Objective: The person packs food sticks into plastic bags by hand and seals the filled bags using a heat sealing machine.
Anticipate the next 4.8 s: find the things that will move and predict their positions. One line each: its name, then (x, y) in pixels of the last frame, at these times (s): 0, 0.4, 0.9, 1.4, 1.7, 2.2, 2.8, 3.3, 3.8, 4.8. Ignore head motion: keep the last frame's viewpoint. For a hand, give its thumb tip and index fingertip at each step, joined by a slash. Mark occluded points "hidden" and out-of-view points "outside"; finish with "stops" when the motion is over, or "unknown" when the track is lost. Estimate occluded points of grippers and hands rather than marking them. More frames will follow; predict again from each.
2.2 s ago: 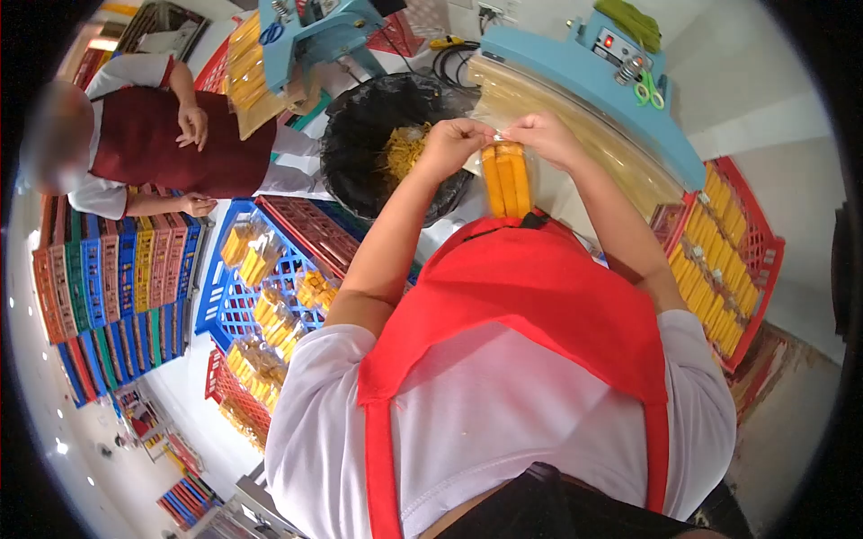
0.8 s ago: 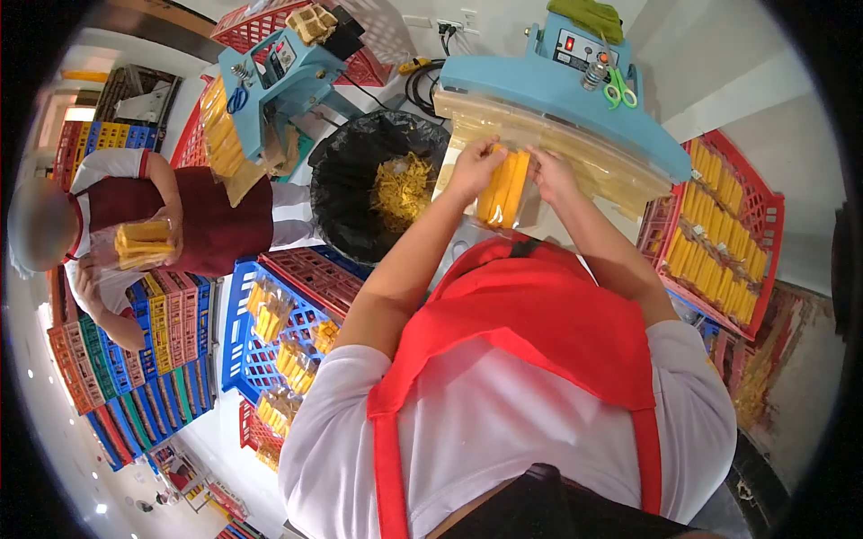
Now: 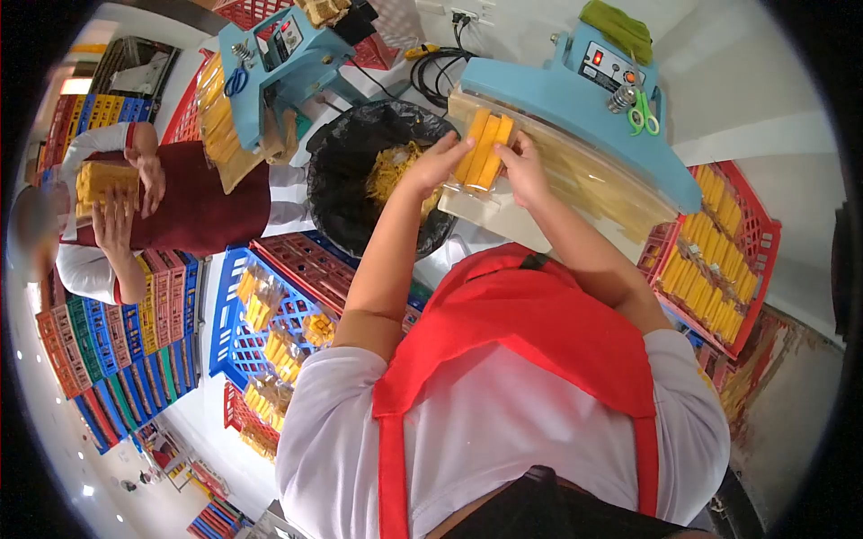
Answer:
clear bag of yellow food sticks: (318, 330) (318, 330) (318, 330) (316, 331) (286, 338) (358, 160) (432, 67) (425, 91) (452, 146) (524, 155)
left hand: (471, 140)/(461, 129) (475, 163)/(469, 142) (393, 209)/(376, 193) (319, 326)/(313, 327) (273, 346)/(274, 349) (208, 215)/(235, 193) (249, 143)/(254, 40) (342, 164)/(359, 42) (419, 254)/(376, 52) (465, 130)/(534, 125)
right hand: (494, 145)/(507, 131) (490, 142)/(488, 131) (501, 131)/(500, 127) (531, 132)/(537, 121) (512, 144)/(510, 132) (432, 113)/(390, 137) (550, 100)/(466, 85) (540, 166)/(516, 82) (527, 227)/(526, 119) (540, 77)/(510, 95)

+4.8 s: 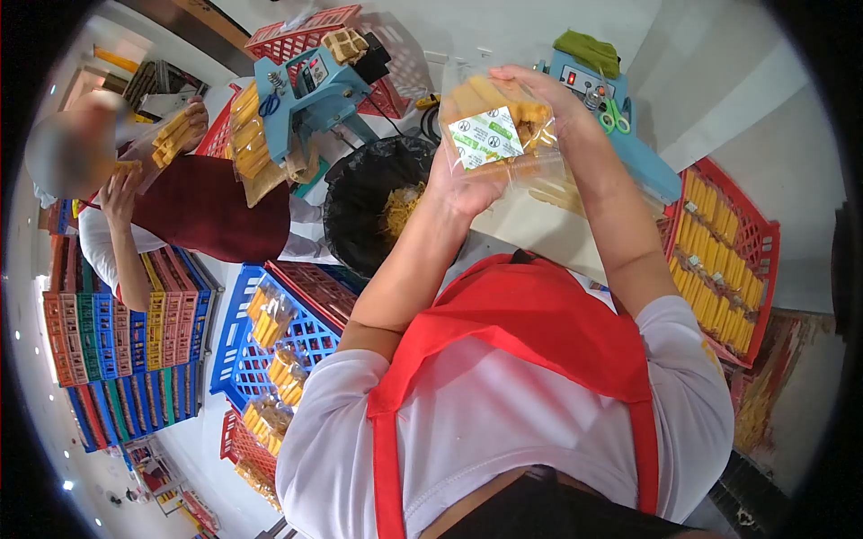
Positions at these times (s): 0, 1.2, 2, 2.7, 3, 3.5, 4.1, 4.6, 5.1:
clear bag of yellow food sticks: (496, 128) (595, 191) (586, 217) (578, 215) (580, 212) (588, 202) (574, 208) (558, 208) (568, 215)
left hand: (448, 107)/(494, 94) (571, 202)/(573, 159) (554, 181)/(556, 178) (578, 181)/(584, 165) (572, 176)/(574, 162) (577, 195)/(583, 190) (555, 170)/(559, 166) (541, 180)/(541, 167) (531, 171)/(541, 161)
right hand: (498, 67)/(481, 85) (608, 184)/(602, 164) (601, 212)/(594, 208) (601, 186)/(598, 182) (598, 183)/(606, 165) (617, 198)/(622, 179) (582, 191)/(588, 157) (575, 180)/(579, 157) (582, 183)/(578, 179)

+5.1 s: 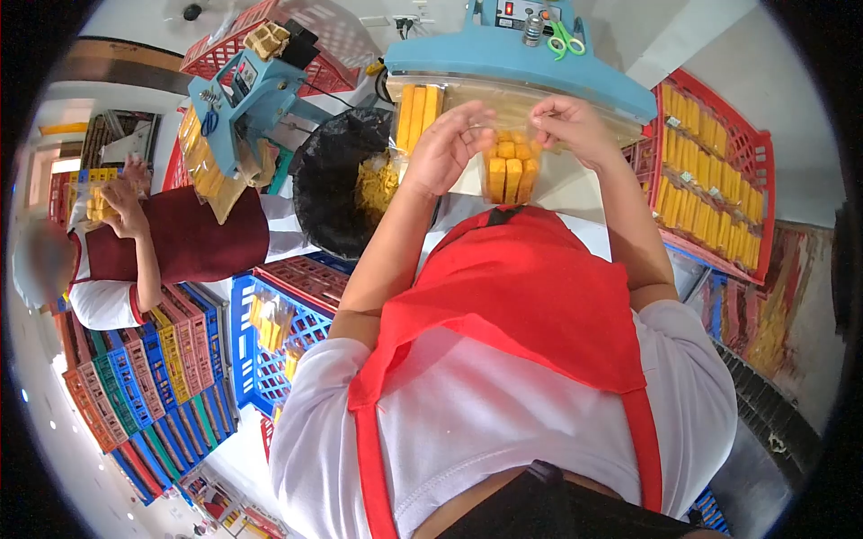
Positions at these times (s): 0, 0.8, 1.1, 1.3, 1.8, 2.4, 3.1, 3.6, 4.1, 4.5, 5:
clear bag of yellow food sticks: (511, 164) (514, 164) (521, 169) (525, 168) (521, 167) (524, 168) (524, 157) (503, 131) (519, 135) (505, 106) (502, 118)
left hand: (469, 119)/(481, 105) (488, 113)/(494, 108) (497, 126)/(493, 117) (500, 126)/(491, 115) (518, 131)/(528, 123) (525, 129)/(530, 115) (524, 100)/(530, 91) (513, 147)/(474, 89) (504, 147)/(482, 86) (496, 125)/(472, 98) (485, 112)/(484, 101)
right hand: (534, 118)/(529, 116) (539, 122)/(542, 92) (541, 118)/(544, 95) (546, 116)/(549, 95) (542, 115)/(543, 97) (539, 123)/(531, 126) (554, 118)/(542, 113) (525, 125)/(521, 118) (551, 115)/(541, 103) (534, 119)/(530, 103) (528, 112)/(524, 103)

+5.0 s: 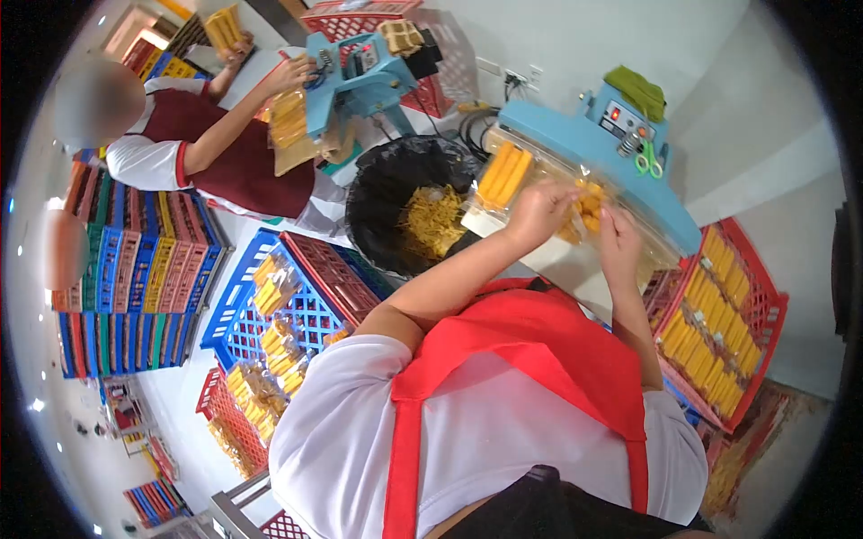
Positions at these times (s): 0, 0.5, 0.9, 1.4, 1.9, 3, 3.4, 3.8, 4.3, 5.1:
clear bag of yellow food sticks: (583, 209) (567, 218) (561, 245) (566, 237) (563, 243) (563, 250) (557, 250) (554, 250) (557, 250) (569, 247)
left hand: (572, 198)/(575, 189) (559, 188)/(561, 183) (558, 198)/(559, 198) (562, 194)/(562, 198) (555, 195)/(552, 186) (559, 220)/(564, 215) (561, 220)/(568, 215) (558, 216)/(563, 209) (566, 216)/(571, 209) (574, 213)/(572, 198)
right hand: (605, 213)/(604, 205) (597, 217)/(596, 213) (597, 220)/(593, 218) (592, 209)/(587, 208) (590, 213)/(596, 190) (590, 217)/(595, 203) (584, 213)/(586, 196) (576, 218)/(569, 216) (572, 217)/(569, 219) (598, 211)/(595, 213)

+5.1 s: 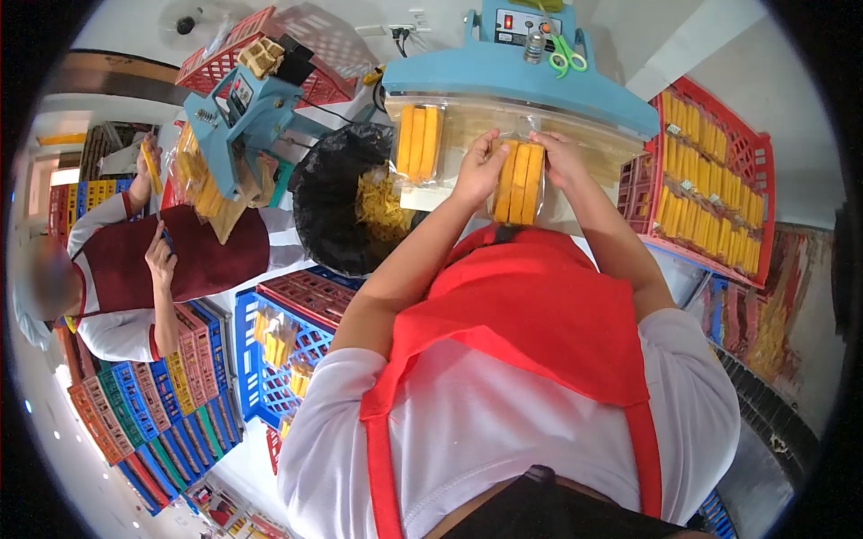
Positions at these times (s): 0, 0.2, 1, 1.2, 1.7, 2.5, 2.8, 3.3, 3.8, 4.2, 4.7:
clear bag of yellow food sticks: (518, 182) (510, 160) (492, 147) (474, 147) (451, 155) (459, 165) stops
clear bag of yellow food sticks: hidden hidden hidden hidden (334, 371) (334, 371) (341, 366) (234, 323) (214, 176) (194, 169) (247, 120)
left hand: (505, 147)/(498, 130) (500, 122)/(497, 114) (485, 188)/(480, 159) (463, 207)/(462, 181) (440, 216)/(430, 196) (330, 353)/(312, 364) (333, 368)/(334, 374) (234, 309)/(243, 316) (119, 196)/(147, 161) (201, 191)/(196, 138) (214, 169)/(234, 104)
right hand: (532, 131)/(530, 135) (531, 115)/(529, 118) (505, 125)/(509, 116) (491, 121)/(493, 114) (478, 124)/(475, 121) (533, 103)/(525, 114) (571, 105)/(564, 110) (375, 110)/(369, 115) (298, 101)/(261, 143) (324, 77)/(286, 102) (342, 101)/(330, 80)

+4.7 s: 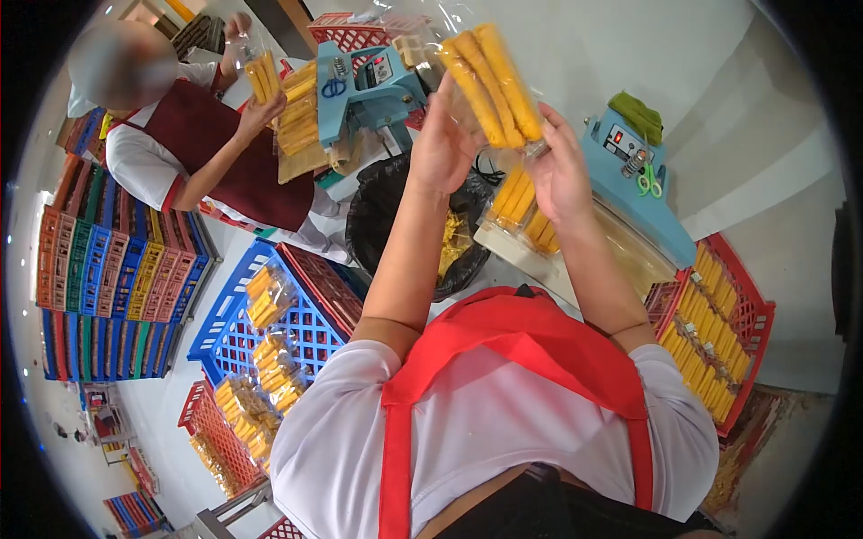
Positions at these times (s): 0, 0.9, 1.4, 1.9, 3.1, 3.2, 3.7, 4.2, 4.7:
clear bag of yellow food sticks: (491, 86) (517, 139) (504, 136) (490, 100) (518, 149) (518, 149) (559, 173) (601, 183) (648, 234)
left hand: (441, 94)/(464, 68) (456, 126)/(509, 119) (446, 128)/(491, 111) (450, 104)/(447, 77) (493, 192)/(467, 99) (500, 195)/(473, 97) (518, 128)/(566, 137) (570, 139)/(607, 155) (633, 248)/(644, 203)
right hand: (549, 125)/(535, 106) (493, 93)/(474, 103) (535, 65)/(515, 57) (546, 124)/(514, 106) (540, 183)/(526, 114) (544, 183)/(527, 114) (557, 106)/(536, 118) (603, 127)/(585, 128) (662, 247)/(655, 224)

